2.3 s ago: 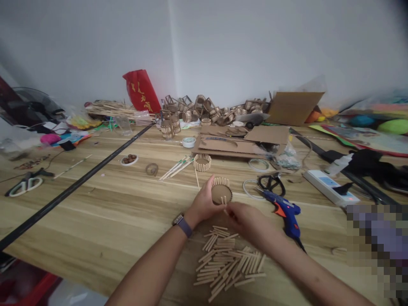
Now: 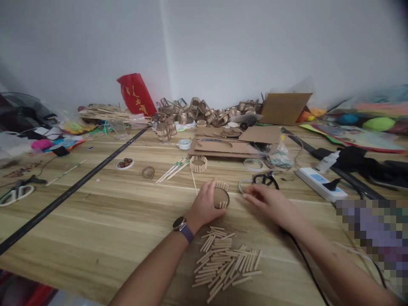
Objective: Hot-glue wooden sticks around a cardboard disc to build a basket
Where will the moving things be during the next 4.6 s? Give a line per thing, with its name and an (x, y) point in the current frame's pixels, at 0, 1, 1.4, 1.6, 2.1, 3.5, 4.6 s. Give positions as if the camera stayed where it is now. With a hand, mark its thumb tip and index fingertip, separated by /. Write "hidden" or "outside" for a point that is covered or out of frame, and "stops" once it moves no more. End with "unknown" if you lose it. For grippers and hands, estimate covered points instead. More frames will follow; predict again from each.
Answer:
blue hot glue gun: hidden (274, 200) (263, 211) (260, 212) (257, 213) (257, 213) (272, 204)
right hand: (245, 197)/(246, 199) (264, 206)/(261, 208) (252, 217)/(256, 223) (249, 219)/(254, 225) (248, 219)/(247, 220) (246, 217)/(244, 217) (273, 198)/(276, 193)

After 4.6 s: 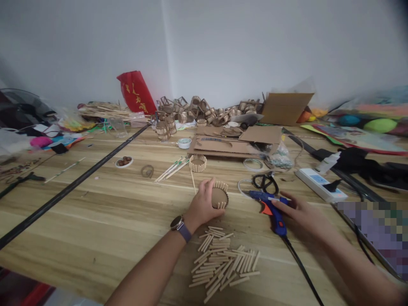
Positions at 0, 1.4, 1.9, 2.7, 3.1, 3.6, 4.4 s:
blue hot glue gun: (272, 204) (274, 206) (274, 206) (274, 206) (274, 206) (273, 202) (272, 194)
left hand: (222, 211)/(216, 177) (222, 211)/(215, 177) (222, 210)/(215, 177) (224, 210)/(216, 177) (226, 218)/(219, 179) (227, 216)/(219, 179) (223, 210)/(219, 179)
right hand: (272, 198)/(275, 194) (233, 206)/(229, 207) (230, 206)/(225, 206) (229, 205)/(226, 207) (229, 206)/(226, 208) (245, 199)/(250, 206) (270, 209)/(267, 207)

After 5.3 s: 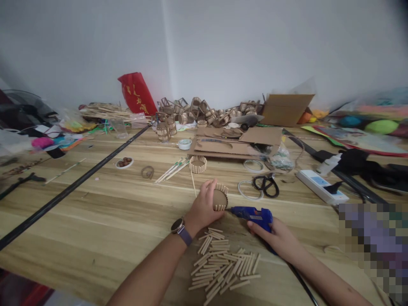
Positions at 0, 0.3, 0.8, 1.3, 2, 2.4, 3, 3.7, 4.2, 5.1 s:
blue hot glue gun: (257, 217) (256, 217) (256, 217) (256, 218) (256, 218) (263, 213) (269, 210) (276, 206) stops
right hand: (247, 221)/(251, 230) (247, 221)/(247, 224) (246, 221)/(245, 224) (246, 221)/(244, 223) (246, 220)/(243, 219) (250, 215)/(252, 224) unknown

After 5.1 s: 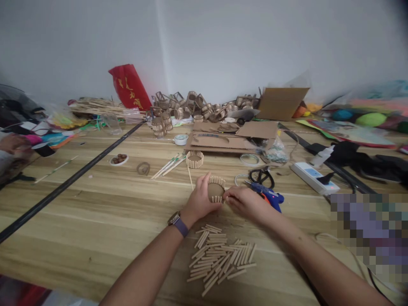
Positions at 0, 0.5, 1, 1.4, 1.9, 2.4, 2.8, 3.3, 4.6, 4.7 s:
blue hot glue gun: (271, 197) (271, 197) (271, 197) (271, 197) (271, 197) (272, 198) (271, 192) (264, 203) (252, 208) (253, 208)
left hand: (221, 205)/(210, 172) (222, 206)/(212, 173) (222, 207)/(213, 173) (226, 213)/(215, 173) (223, 205)/(216, 173) (219, 203)/(216, 173) stops
right hand: (228, 198)/(224, 203) (226, 199)/(222, 203) (228, 201)/(224, 204) (228, 200)/(225, 204) (226, 200)/(224, 204) (266, 196)/(283, 210) (268, 202)/(273, 203) (254, 207)/(254, 214) (243, 213)/(239, 211) (243, 213)/(239, 212)

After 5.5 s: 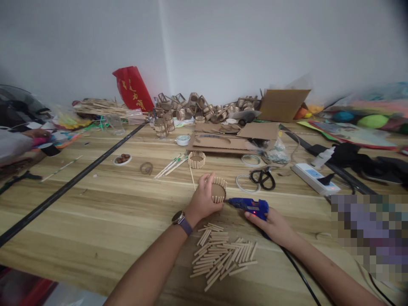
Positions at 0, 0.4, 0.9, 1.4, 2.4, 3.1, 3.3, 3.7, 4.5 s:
blue hot glue gun: (254, 207) (254, 207) (275, 193) (272, 198) stops
right hand: (244, 213)/(239, 209) (244, 212)/(239, 208) (266, 191)/(263, 200) (275, 196)/(281, 206) (196, 237)/(197, 236) (230, 197)/(228, 200) (229, 197)/(226, 200) stops

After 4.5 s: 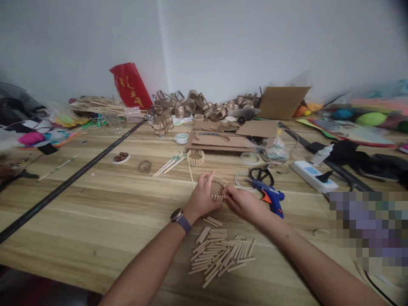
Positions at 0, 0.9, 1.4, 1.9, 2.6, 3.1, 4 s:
blue hot glue gun: (272, 196) (272, 196) (271, 194) (268, 185) (257, 205) (254, 206) (253, 207)
right hand: (227, 197)/(224, 198) (225, 198)/(223, 198) (264, 197)/(283, 211) (266, 201)/(268, 198) (244, 211)/(246, 214) (243, 211)/(242, 213) (242, 210)/(239, 208)

